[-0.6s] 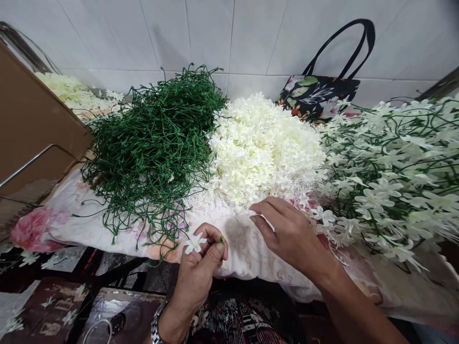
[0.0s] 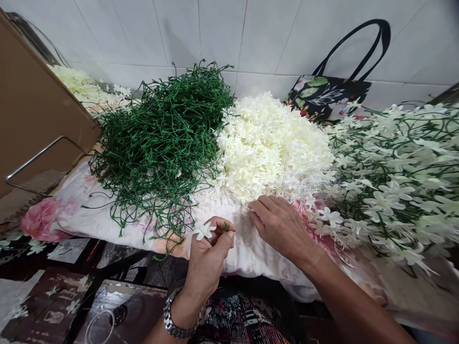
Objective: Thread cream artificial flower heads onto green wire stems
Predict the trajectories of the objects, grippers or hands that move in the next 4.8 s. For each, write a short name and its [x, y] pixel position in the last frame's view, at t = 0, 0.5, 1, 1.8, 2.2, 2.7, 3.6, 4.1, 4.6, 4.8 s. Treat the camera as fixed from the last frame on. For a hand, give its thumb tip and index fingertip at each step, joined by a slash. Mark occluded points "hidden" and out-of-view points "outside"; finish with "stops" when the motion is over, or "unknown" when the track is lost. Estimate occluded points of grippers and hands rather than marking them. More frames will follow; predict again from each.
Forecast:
green wire stem with cream flower: [217, 227] [217, 227] [226, 227] [231, 243] [238, 248] [216, 236] [216, 255] [225, 255] [213, 250] [216, 251]
cream flower head: hidden hidden [248, 232] [247, 244] [253, 244] [238, 238] [240, 256] stops
left hand: [235, 232]/[233, 232] [229, 231]/[231, 230] [248, 232]/[243, 231] [246, 249]/[246, 235] [241, 248]/[247, 248] [237, 240]/[231, 240] [235, 254]/[239, 255] [235, 253]/[243, 260] [240, 253]/[235, 256] [236, 252]/[236, 259]
right hand: [255, 209]/[254, 216] [256, 212]/[251, 216] [260, 231]/[250, 232] [256, 247]/[251, 248] [255, 244]/[255, 253] [286, 217]/[278, 220] [250, 258]/[243, 266] [247, 257]/[243, 267] [242, 259]/[236, 248] [248, 256]/[242, 257]

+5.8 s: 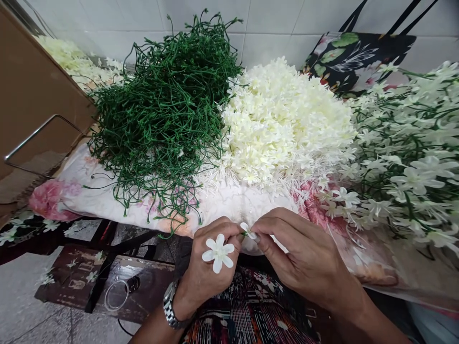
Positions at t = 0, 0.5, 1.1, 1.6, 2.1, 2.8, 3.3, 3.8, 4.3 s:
green wire stem with cream flower: [235, 238] [237, 230] [239, 229] [238, 228] [236, 232] [242, 231] [240, 226] [233, 243] [239, 242]
cream flower head: [247, 230] [246, 222] [245, 222] [242, 220] [247, 226] [247, 221] [246, 218] [248, 233] [247, 226]
left hand: [238, 233]/[249, 245] [234, 231]/[245, 237] [234, 230]/[239, 241] [232, 229]/[232, 241] [237, 228]/[245, 240] [238, 228]/[243, 242] [236, 224]/[242, 237] [235, 230]/[246, 232] [237, 229]/[248, 234]
right hand: [262, 231]/[252, 237] [256, 225]/[249, 229] [254, 224]/[249, 229] [251, 223]/[244, 228] [263, 231]/[253, 232] [258, 224]/[248, 229] [257, 224]/[246, 228] [258, 236]/[252, 239] [257, 226]/[252, 233]

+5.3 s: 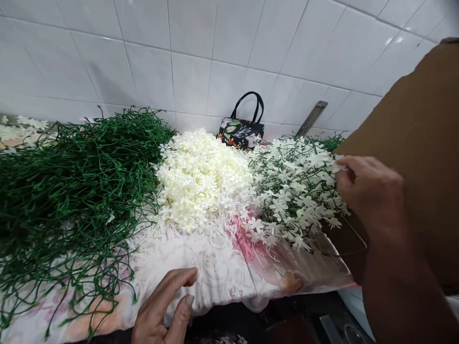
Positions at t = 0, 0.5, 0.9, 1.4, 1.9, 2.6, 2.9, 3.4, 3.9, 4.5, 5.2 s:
green wire stem: hidden hidden hidden [119, 279] [138, 254] [174, 264] [165, 279] [154, 272] [164, 278] [179, 275] [187, 272]
cream flower head: hidden hidden hidden hidden hidden hidden hidden hidden hidden [220, 258] [210, 270]
left hand: [187, 292]/[194, 275] [136, 301]/[152, 288] [94, 308]/[109, 293] [82, 301]/[100, 277] [85, 292]/[103, 283] [167, 310]/[185, 308] [180, 277]/[177, 283] [172, 265]/[169, 276] [179, 270]/[180, 280] [191, 274]/[192, 279] [206, 270]/[204, 277]

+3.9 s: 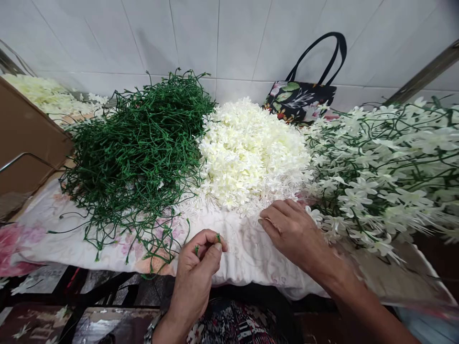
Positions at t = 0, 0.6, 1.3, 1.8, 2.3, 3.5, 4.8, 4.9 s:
green wire stem: [209, 245] [223, 246] [232, 246] [212, 243] [214, 244] [226, 256] [212, 258] [216, 263]
cream flower head: hidden [263, 239] [256, 249] [235, 244] [239, 248] [248, 251] [239, 259] [243, 264]
white plastic stamen: hidden hidden hidden hidden [265, 225] [250, 246] [247, 262] [252, 266]
left hand: [225, 242]/[224, 251] [235, 247]/[236, 252] [252, 248]/[250, 254] [231, 247]/[225, 251] [236, 249]/[227, 254] [242, 260]/[246, 257] [241, 260]/[235, 263] [239, 261]/[235, 263]
right hand: [266, 215]/[265, 223] [268, 232]/[270, 242] [268, 240]/[263, 241] [258, 225]/[260, 234] [266, 227]/[259, 226] [257, 254]/[252, 255] [243, 277]/[240, 250] [239, 283]/[237, 248]

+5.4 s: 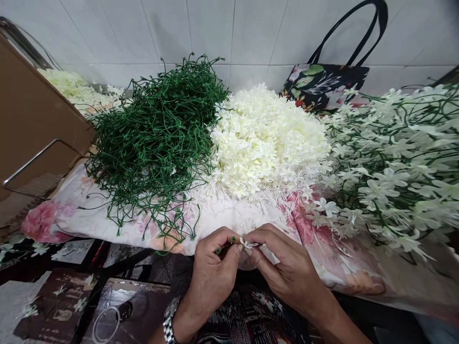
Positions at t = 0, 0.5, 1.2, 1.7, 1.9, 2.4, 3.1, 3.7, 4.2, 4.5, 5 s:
green wire stem: [227, 245] [236, 250] [237, 253] [241, 253] [240, 252] [236, 246] [234, 244] [230, 240] [230, 241] [227, 247] [236, 251]
cream flower head: [245, 245] [259, 241] [248, 239] [249, 237] [248, 235] [246, 234] [243, 232] [239, 230] [238, 232] [241, 240] [248, 239]
left hand: [243, 243]/[245, 253] [241, 245]/[253, 256] [238, 247]/[238, 267] [239, 246]/[242, 264] [240, 242]/[239, 262] [239, 240]/[235, 257] [237, 238]/[233, 252] [233, 233]/[229, 250] [232, 236]/[226, 249] [235, 238]/[233, 257] [238, 243]/[243, 261]
right hand: [254, 246]/[244, 245] [267, 240]/[266, 248] [261, 241]/[251, 246] [258, 238]/[253, 244] [255, 237]/[252, 243] [252, 235]/[249, 240] [251, 233]/[244, 235] [247, 232]/[238, 235] [246, 234]/[237, 237] [249, 246]/[243, 234] [257, 238]/[249, 243]

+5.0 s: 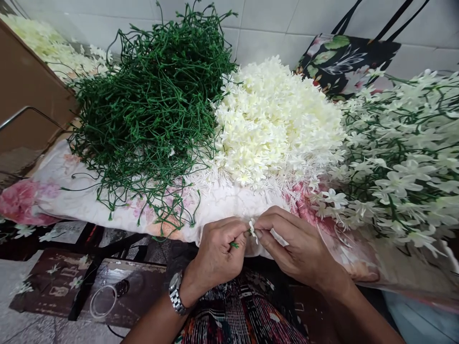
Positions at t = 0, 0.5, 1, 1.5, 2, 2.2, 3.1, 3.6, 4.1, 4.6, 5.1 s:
green wire stem: [239, 241] [241, 235] [229, 233] [229, 254] [235, 242] [235, 242] [233, 230] [244, 233] [246, 236] [237, 194] [235, 181]
cream flower head: [252, 229] [251, 223] [248, 226] [249, 250] [251, 239] [250, 239] [249, 245] [262, 238] hidden hidden hidden
white plastic stamen: hidden hidden hidden hidden hidden hidden [278, 219] [275, 221] [257, 237] [284, 193] [279, 191]
left hand: [241, 232]/[246, 251] [238, 232]/[236, 244] [243, 229]/[235, 246] [254, 246]/[240, 268] [250, 243]/[246, 260] [250, 242]/[244, 259] [237, 221]/[246, 221] [242, 232]/[254, 228] [247, 236]/[259, 243] [237, 185]/[244, 184] [234, 171]/[241, 179]
right hand: [262, 229]/[254, 233] [258, 224]/[254, 230] [263, 227]/[257, 225] [266, 252]/[253, 250] [258, 236]/[254, 245] [258, 237]/[254, 247] [285, 225]/[274, 220] [282, 222]/[275, 228] [269, 240]/[259, 246] [295, 197]/[291, 203] [291, 194]/[285, 201]

